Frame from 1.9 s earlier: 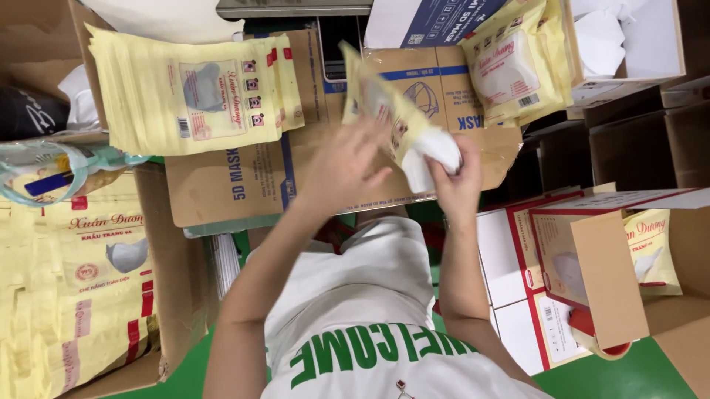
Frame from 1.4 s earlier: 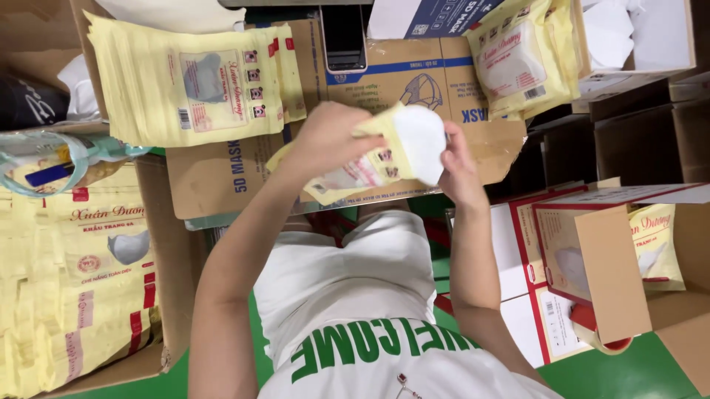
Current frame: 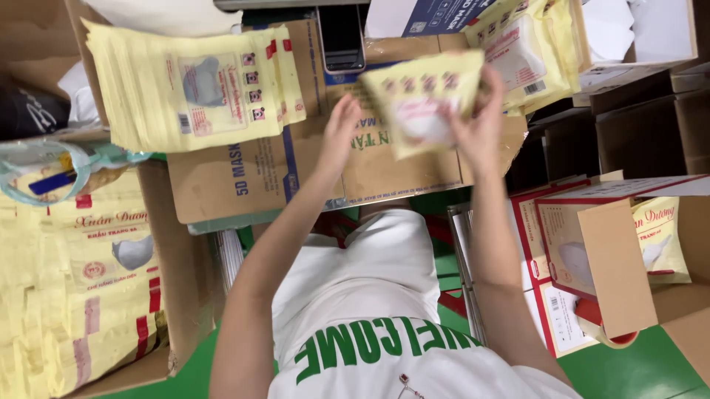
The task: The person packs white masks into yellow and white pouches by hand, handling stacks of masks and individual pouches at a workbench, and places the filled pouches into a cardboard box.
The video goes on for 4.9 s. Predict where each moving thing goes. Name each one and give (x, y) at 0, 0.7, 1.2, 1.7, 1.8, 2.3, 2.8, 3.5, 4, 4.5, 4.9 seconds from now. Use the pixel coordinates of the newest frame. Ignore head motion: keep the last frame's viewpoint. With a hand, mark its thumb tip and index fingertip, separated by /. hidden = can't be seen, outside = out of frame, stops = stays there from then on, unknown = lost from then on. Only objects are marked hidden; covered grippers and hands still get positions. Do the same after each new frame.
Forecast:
yellow mask pouch: (424, 102) (488, 55) stops
stack of white masks: hidden hidden outside outside outside outside outside outside outside outside (412, 73)
left hand: (356, 110)/(354, 100) (359, 152)/(350, 126) (356, 153)/(350, 129) (358, 152)/(352, 129) (358, 152)/(352, 129) (358, 153)/(353, 130) (358, 153)/(353, 131) (356, 152)/(352, 130) outside outside (370, 170)/(339, 77)
right hand: (439, 107)/(482, 64) (364, 150)/(367, 133) (363, 153)/(363, 147) (366, 154)/(366, 149) (366, 154)/(366, 150) (366, 153)/(366, 149) (365, 154)/(365, 150) (365, 153)/(365, 149) (366, 154)/(365, 149) (369, 150)/(369, 146) (405, 138)/(423, 114)

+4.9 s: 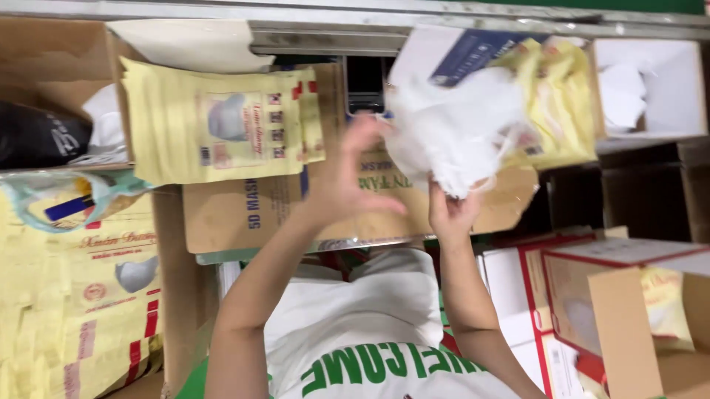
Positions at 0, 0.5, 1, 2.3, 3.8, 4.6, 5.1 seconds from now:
stack of white masks: (457, 131) (398, 195) (393, 195) (382, 176) (427, 206) (418, 220) (361, 234)
yellow mask pouch: hidden hidden hidden hidden (390, 141) (367, 224) (371, 210)
left hand: (403, 213)/(383, 122) (400, 204)/(376, 138) (378, 207)/(370, 182) (384, 197)/(361, 157) (391, 199)/(389, 192) (388, 210)/(376, 195) (379, 172)/(377, 179)
right hand: (432, 179)/(452, 158) (376, 211)/(417, 154) (416, 193)/(416, 183) (384, 207)/(427, 157) (431, 186)/(449, 169) (418, 225)/(426, 184) (420, 212)/(424, 191)

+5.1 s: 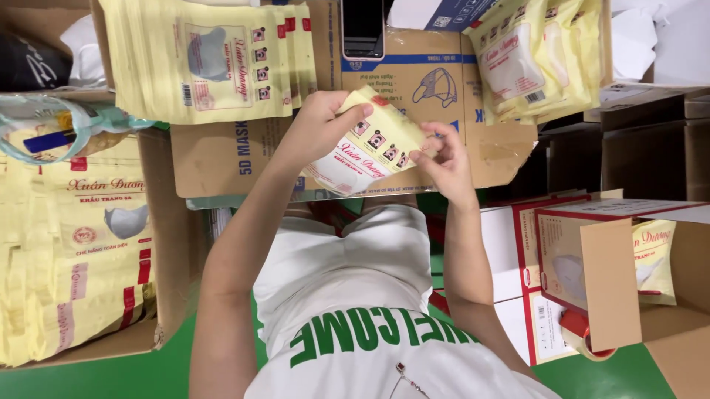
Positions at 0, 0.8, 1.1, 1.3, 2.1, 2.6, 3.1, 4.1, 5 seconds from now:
stack of white masks: (349, 166) (416, 125) hidden hidden hidden hidden hidden hidden hidden
yellow mask pouch: (361, 144) (416, 109) (486, 50) (486, 72) stops
left hand: (369, 110)/(368, 120) (376, 107)/(364, 77) (384, 158)/(381, 124) (384, 158)/(380, 129) (379, 157)/(378, 131) stops
right hand: (413, 159)/(416, 137) (443, 124)/(486, 81) (501, 49)/(514, 3) (462, 73)/(479, 38) (383, 138)/(382, 131) stops

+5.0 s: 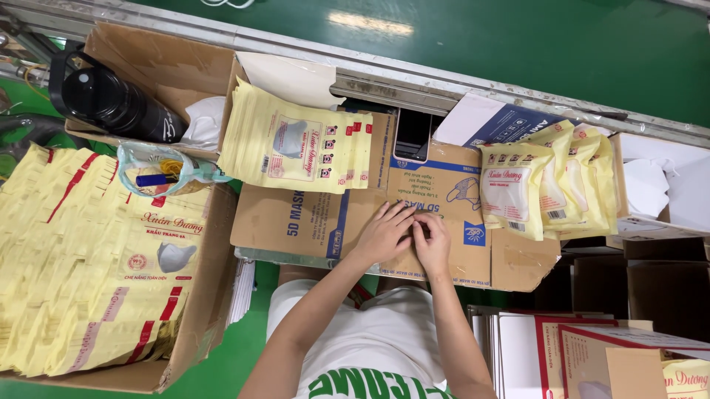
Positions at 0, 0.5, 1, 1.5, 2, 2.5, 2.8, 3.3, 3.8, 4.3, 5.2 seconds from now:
yellow mask pouch: (286, 145) (286, 145) (286, 145) (286, 145) (286, 145) (286, 145) (286, 145) (283, 138) (286, 141) (389, 178) (384, 237)
stack of white masks: (227, 2) (227, 2) (274, 7) (415, 164) (428, 202) (408, 213) (407, 201) (418, 199) (431, 208) (438, 221) (372, 249)
left hand: (410, 238)/(413, 217) (365, 122)/(366, 104) (345, 27)/(330, 3) (387, 173)/(386, 166) (394, 224)/(377, 168) (411, 237)/(397, 176) (395, 227)/(393, 189) (344, 162)/(339, 153) (329, 158)/(328, 154) (413, 225)/(412, 217) (399, 220)/(396, 216)
right hand: (416, 222)/(417, 218) (415, 220)/(417, 217) (416, 221)/(417, 216) (441, 205)/(481, 181) (433, 227)/(439, 210) (422, 232)/(448, 196) (421, 235)/(436, 199) (421, 221)/(430, 213) (439, 223)/(446, 208) (432, 222)/(453, 208) (425, 249)/(418, 243)

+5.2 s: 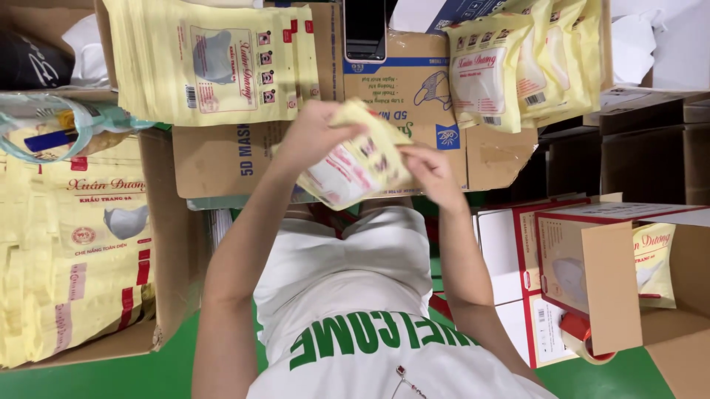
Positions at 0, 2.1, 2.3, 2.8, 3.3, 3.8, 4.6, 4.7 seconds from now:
yellow mask pouch: (353, 158) (470, 56) stops
stack of white masks: hidden outside (434, 48) (386, 121) (341, 114) (353, 133) (375, 129) (376, 127)
left hand: (366, 136)/(361, 132) outside (394, 83)/(398, 37) (381, 154)/(370, 85) (344, 136)/(339, 115) (351, 148)/(348, 130) (375, 150)/(371, 133) (376, 146)/(369, 123)
right hand: (399, 163)/(392, 157) (380, 152)/(379, 137) (389, 113)/(431, 74) (386, 152)/(403, 110) (408, 139)/(412, 115) (426, 104)/(429, 106) unknown

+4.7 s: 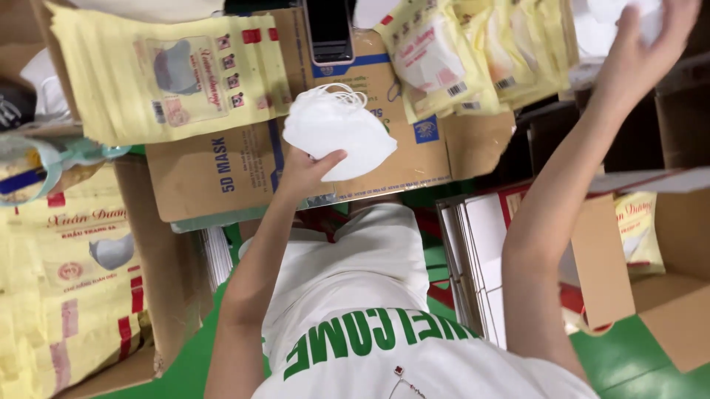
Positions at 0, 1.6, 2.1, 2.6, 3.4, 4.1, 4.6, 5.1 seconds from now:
stack of white masks: (338, 133) (343, 162) (350, 159) (344, 172) (344, 141) (364, 142) (329, 132) (362, 127)
yellow mask pouch: (175, 78) (175, 78) (175, 78) (175, 78) (175, 78) (172, 85) (189, 71) (287, 74)
right hand: (605, 28)/outside (360, 163)/(360, 150) (371, 158)/(369, 135) (363, 170)/(352, 135) (344, 169)/(375, 103) (391, 142)/(391, 117) (354, 137)/(349, 118) (357, 127)/(367, 116)

